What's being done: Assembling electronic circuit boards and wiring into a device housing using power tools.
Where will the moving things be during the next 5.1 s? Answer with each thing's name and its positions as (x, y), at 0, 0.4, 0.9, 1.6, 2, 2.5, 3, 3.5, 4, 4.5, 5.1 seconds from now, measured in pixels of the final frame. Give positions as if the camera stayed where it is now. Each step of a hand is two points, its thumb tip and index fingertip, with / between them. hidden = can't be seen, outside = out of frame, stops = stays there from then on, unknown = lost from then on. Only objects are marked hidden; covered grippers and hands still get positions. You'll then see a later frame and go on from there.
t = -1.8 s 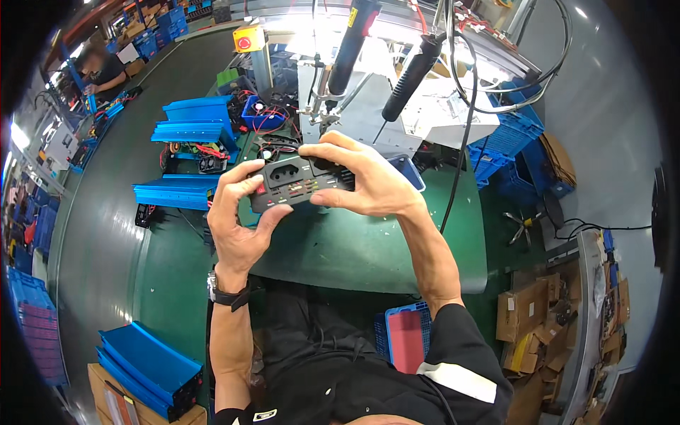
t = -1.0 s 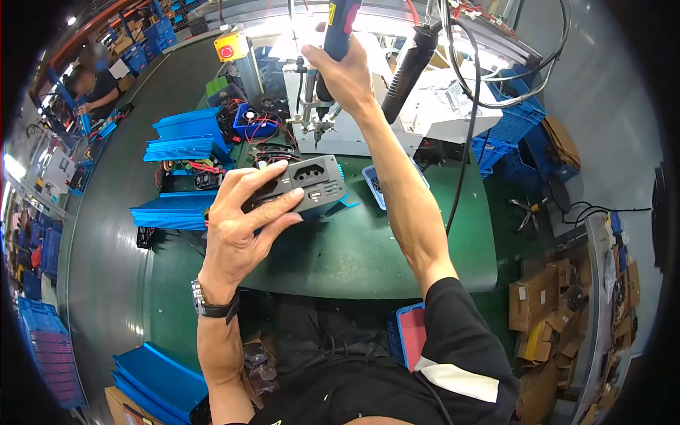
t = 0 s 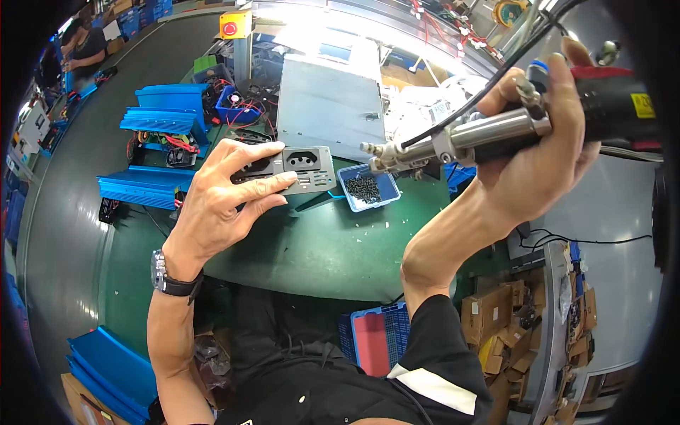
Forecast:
auto-feed screwdriver with red lever: (542, 122) (528, 131) (534, 160) (533, 145) (523, 152) (534, 156) (505, 150) (506, 147) (544, 144) (533, 139) (521, 131)
left hand: (281, 204)/(293, 176) (280, 206)/(299, 176) (286, 201)/(300, 172) (287, 201)/(304, 171) (286, 197)/(304, 169) (289, 194)/(302, 166) (296, 191)/(287, 176) (294, 194)/(299, 176) (295, 208)/(301, 179) stops
right hand: (560, 68)/(553, 46) (542, 74)/(543, 29) (547, 93)/(545, 69) (534, 81)/(547, 52) (538, 89)/(552, 65) (560, 126)/(557, 70) (560, 112)/(547, 60) (560, 103)/(548, 44) (594, 89)/(570, 42) (551, 73)/(543, 23) (527, 70)/(532, 29)

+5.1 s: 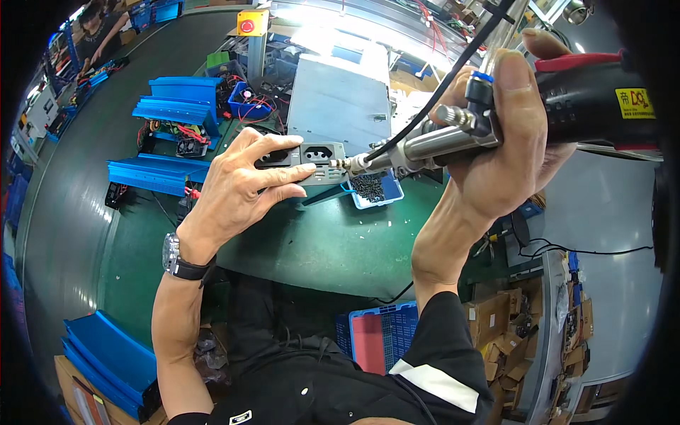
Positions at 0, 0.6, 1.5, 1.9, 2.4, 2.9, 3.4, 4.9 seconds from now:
blue inverter housing with circuit board: (313, 191) (315, 191) (315, 190) (312, 191) (312, 189) (313, 187) (309, 188) (285, 180)
black socket faceplate: (301, 164) (303, 162) (303, 162) (298, 164) (299, 162) (301, 159) (302, 160) (290, 147)
auto-feed screwdriver with red lever: (510, 119) (500, 121) (548, 127) (554, 124) (489, 90) (533, 107) (498, 99) (448, 158)
right hand: (516, 71)/(524, 39) (501, 77)/(521, 37) (574, 86)/(555, 51) (598, 104)/(567, 41) (476, 7)/(503, 4) (589, 72)/(552, 31) (523, 13)/(533, 12) (437, 126)/(450, 111)

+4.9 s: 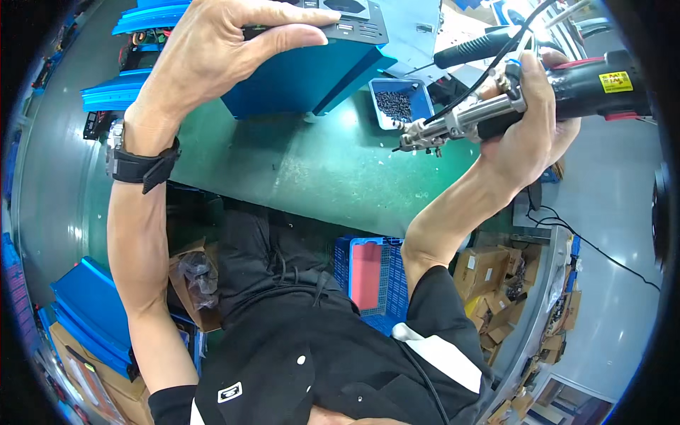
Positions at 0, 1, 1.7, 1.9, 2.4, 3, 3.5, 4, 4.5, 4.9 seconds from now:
blue inverter housing with circuit board: (303, 69) (238, 66) (240, 67) (244, 74) (266, 75) (266, 80) (285, 103) (294, 94) (291, 112) (297, 140)
black socket faceplate: (319, 19) outside (269, 8) (270, 8) (282, 13) (286, 31) (296, 82) (307, 71) (307, 86) (310, 180)
auto-feed screwdriver with red lever: (531, 101) outside outside outside outside (398, 13) (448, 25) (562, 59) (477, 21) outside
left hand: (317, 49)/(337, 14) (258, 16)/outside (258, 27)/(263, 3) (252, 31)/(259, 6) (266, 40)/(278, 11) (273, 69)/(292, 32) (286, 132)/(311, 87) (291, 117)/(317, 73) (290, 138)/(317, 89) (305, 213)/(320, 182)
right hand: (531, 57)/(542, 48) (431, 34)/(465, 23) (380, 13)/(409, 3) (379, 12)/(410, 2) outside (418, 11)/outside (454, 26)/(461, 2) (553, 35)/(566, 37) outside (382, 115)/(389, 99)

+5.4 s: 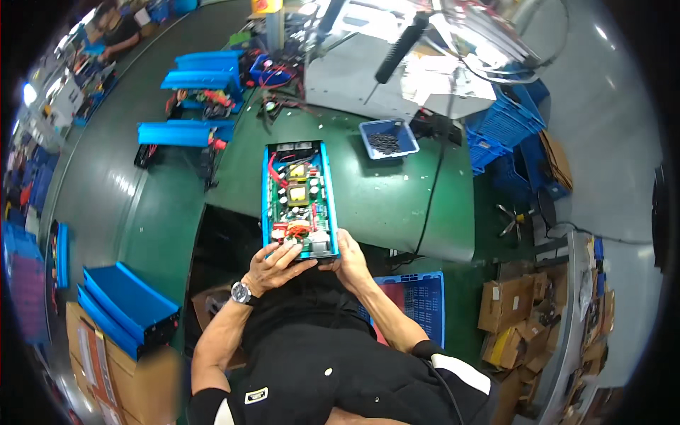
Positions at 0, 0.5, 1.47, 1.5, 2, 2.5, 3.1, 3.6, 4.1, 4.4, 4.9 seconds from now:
blue inverter housing with circuit board: (299, 199) (286, 178) (295, 189) stops
black electric screwdriver: (401, 49) (401, 49) (466, 47) (465, 46) (476, 57) (472, 37) (456, 41) (474, 49) (488, 52) (496, 60) (504, 83)
left hand: (297, 261)/(311, 258) (284, 244)/(297, 242) (393, 67)/(387, 67) (391, 64)/(386, 63) (383, 60)/(386, 57) (386, 60)/(381, 58) (384, 60)/(383, 58) (387, 66)/(387, 60) (408, 71)/(410, 61) (398, 68)/(407, 65) (405, 65)/(417, 66)
right hand: (338, 229)/(323, 230) (373, 107)/(395, 102) (459, 34)/(483, 46) (456, 33)/(480, 45) (460, 44)/(474, 52) (453, 21)/(468, 27) (464, 21)/(466, 26) (501, 24)/(499, 28) (512, 31)/(502, 35) (527, 39)/(516, 45) (504, 75)/(502, 80)

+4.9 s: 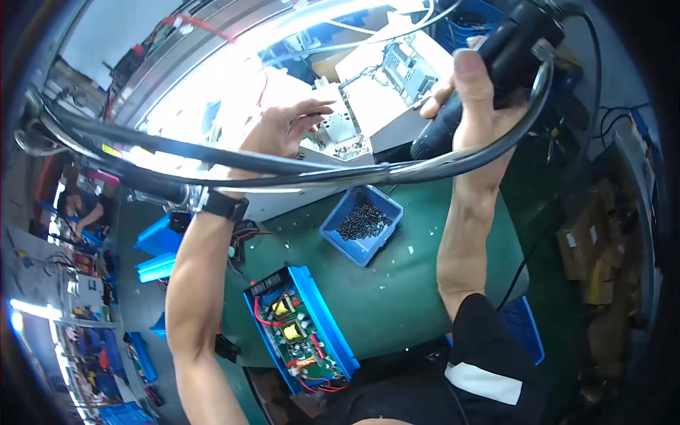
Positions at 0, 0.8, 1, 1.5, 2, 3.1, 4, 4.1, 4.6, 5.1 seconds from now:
black electric screwdriver: (483, 83) (444, 115) (436, 112) (491, 73) (472, 71) (431, 52) (356, 281) (354, 291) (370, 285) (367, 260)
left hand: (319, 121)/(336, 105) (279, 239)/(319, 227) (286, 241)/(324, 228) (325, 233)/(341, 236) (361, 233)/(370, 236) (366, 213)/(372, 205) (301, 367)/(303, 358) (305, 370)/(307, 360) (322, 358)/(326, 348) (299, 360)/(287, 341)
right hand: (471, 57)/(468, 53) (451, 39)/(438, 54) (441, 36)/(428, 54) (430, 81)/(448, 64) (412, 103)/(438, 71) (404, 90)/(414, 72) (418, 365)/(310, 225) (401, 377)/(312, 238) (395, 338)/(337, 229) (361, 302)/(359, 194)

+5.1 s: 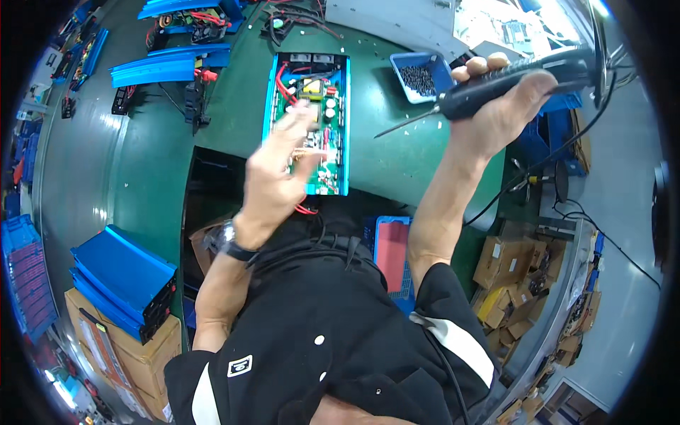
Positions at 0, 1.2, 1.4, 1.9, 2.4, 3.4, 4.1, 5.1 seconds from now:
blue inverter housing with circuit board: (308, 124) (321, 123) (323, 130) (316, 88) (316, 74) (320, 77) (313, 84) (309, 78)
black socket faceplate: hidden (315, 204) (328, 223) (327, 47) (319, 31) (318, 35) (315, 45) (313, 33)
black electric screwdriver: (510, 83) outside outside stops
left hand: (315, 148)/(321, 117) (284, 169)/(284, 127) (283, 170)/(275, 111) (300, 87)/(228, 26) (302, 74)/(210, 20) (302, 78)/(239, 5) (300, 82)/(259, 28) (287, 81)/(227, 46)
right hand: (556, 87)/(535, 55) (341, 226)/(350, 203) (373, 229)/(368, 225) (425, 46)/(421, 81) (400, 10)/(406, 48) (388, 10)/(390, 40) (343, 81)/(372, 1) (318, 74)/(345, 10)

